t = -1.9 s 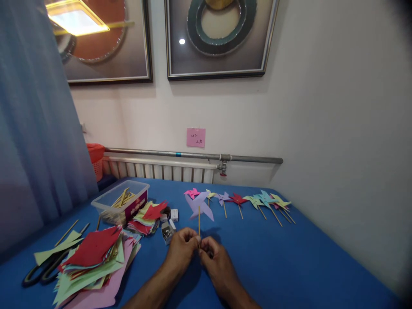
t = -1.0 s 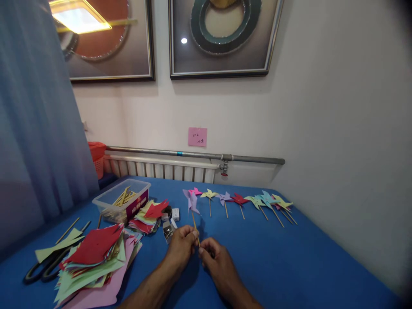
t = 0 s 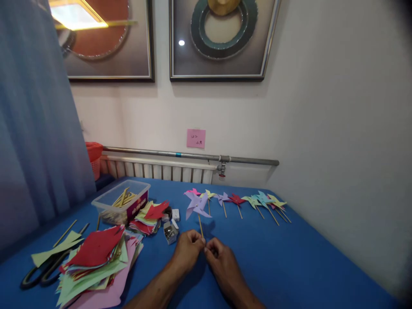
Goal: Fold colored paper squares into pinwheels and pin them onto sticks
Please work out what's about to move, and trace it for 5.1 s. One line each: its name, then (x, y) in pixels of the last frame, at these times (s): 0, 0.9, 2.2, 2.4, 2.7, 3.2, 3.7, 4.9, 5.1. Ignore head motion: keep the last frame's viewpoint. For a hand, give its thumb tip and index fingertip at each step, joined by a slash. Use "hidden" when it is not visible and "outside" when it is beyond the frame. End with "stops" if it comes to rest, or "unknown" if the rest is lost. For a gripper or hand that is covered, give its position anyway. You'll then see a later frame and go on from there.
purple paper pinwheel on a stick: (198, 209) (202, 208) (252, 199) stops
left hand: (204, 240)/(201, 245) (204, 238)/(201, 246) (204, 251)/(204, 259) (204, 251)/(204, 259) (204, 251)/(204, 259) (202, 245)/(202, 254) (194, 233)/(195, 239) (164, 219)/(166, 218) (162, 218)/(164, 217)
right hand: (205, 247)/(207, 253) (209, 247)/(208, 248) (264, 218)/(260, 220) (263, 218)/(259, 219) (261, 216)/(259, 218) (208, 239)/(211, 249) (173, 281)/(177, 292) (200, 232)/(198, 246) (202, 229)/(200, 243)

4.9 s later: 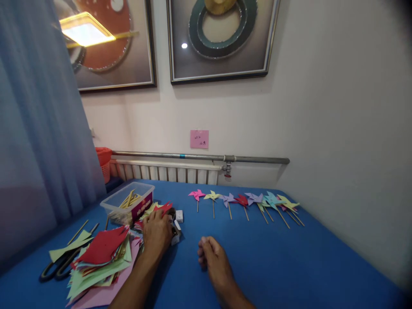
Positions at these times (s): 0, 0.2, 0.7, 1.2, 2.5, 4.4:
red paper square: (164, 210) (163, 210) (213, 229) (213, 240) (208, 245) (210, 245)
left hand: (167, 220)/(168, 219) (165, 219)/(167, 218) (214, 250)/(219, 249) (195, 230)/(197, 229) (196, 232)/(203, 233) (201, 236)/(202, 235)
right hand: (201, 233)/(200, 248) (203, 230)/(202, 244) (224, 218)/(206, 223) (214, 232)/(210, 230) (209, 236)/(201, 238) (208, 240)/(207, 240)

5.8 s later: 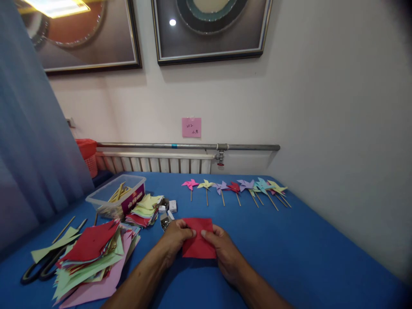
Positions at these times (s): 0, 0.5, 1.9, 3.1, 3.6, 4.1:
right hand: (199, 231)/(196, 228) (199, 232)/(194, 228) (203, 223)/(205, 228) (197, 234)/(200, 226) (198, 229)/(197, 228) (198, 229)/(196, 230)

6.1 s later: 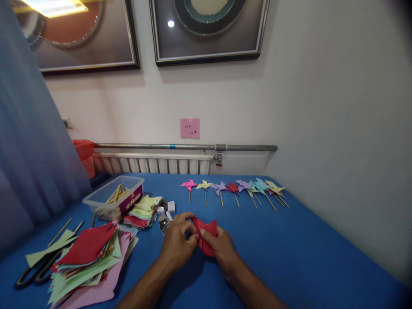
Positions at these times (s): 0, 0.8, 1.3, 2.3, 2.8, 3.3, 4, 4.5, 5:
red paper square: (205, 235) (204, 235) (203, 232) (202, 235) (195, 229) (196, 231) stops
left hand: (194, 234)/(196, 237) (195, 234)/(195, 237) (198, 227)/(194, 230) (197, 233)/(192, 237) (190, 226)/(185, 230) unknown

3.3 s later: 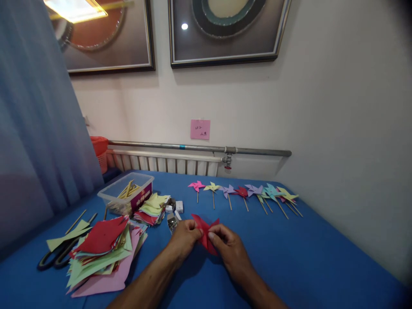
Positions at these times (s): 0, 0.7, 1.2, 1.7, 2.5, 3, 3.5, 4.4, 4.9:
right hand: (209, 232)/(208, 238) (210, 230)/(211, 235) (213, 225)/(210, 225) (210, 226)/(207, 228) (209, 227)/(206, 234) stops

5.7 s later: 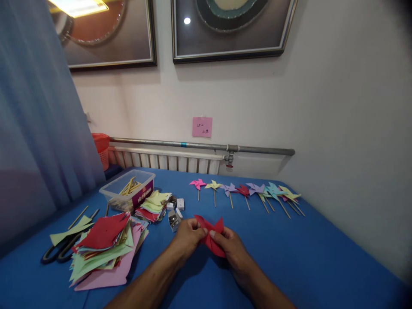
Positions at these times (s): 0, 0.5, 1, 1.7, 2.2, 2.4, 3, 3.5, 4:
red paper square: (211, 234) (212, 233) (214, 231) (215, 231) (215, 232) (217, 232) (217, 231) (217, 230) (221, 227)
left hand: (210, 229)/(201, 233) (212, 230)/(204, 233) (181, 208)/(183, 216) (173, 223)/(176, 226) (176, 226)/(177, 230) (175, 222)/(177, 228) (175, 213)/(174, 218) (175, 215)/(174, 219) (187, 217)/(190, 221)
right hand: (209, 229)/(206, 231) (208, 230)/(207, 229) (213, 227)/(214, 229) (214, 227)/(215, 228) (214, 227)/(215, 228) (215, 227)/(217, 229) (216, 227)/(218, 229) (214, 226)/(216, 228) (218, 221)/(221, 226)

